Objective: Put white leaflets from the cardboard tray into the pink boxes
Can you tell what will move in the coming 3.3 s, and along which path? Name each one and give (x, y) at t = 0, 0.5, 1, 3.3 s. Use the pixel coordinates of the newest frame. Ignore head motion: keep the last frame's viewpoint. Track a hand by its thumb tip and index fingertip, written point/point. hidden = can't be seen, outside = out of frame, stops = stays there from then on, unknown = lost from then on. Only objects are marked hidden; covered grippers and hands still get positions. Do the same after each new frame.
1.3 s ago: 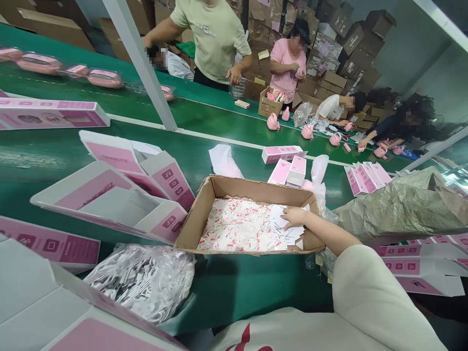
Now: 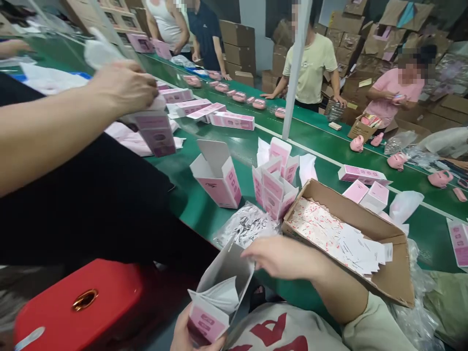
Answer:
pink product box: hidden (198, 294) (216, 279) hidden
right hand: (253, 257)/(240, 262) (246, 229)/(244, 230) (231, 278)/(235, 278) (359, 243)/(353, 242)

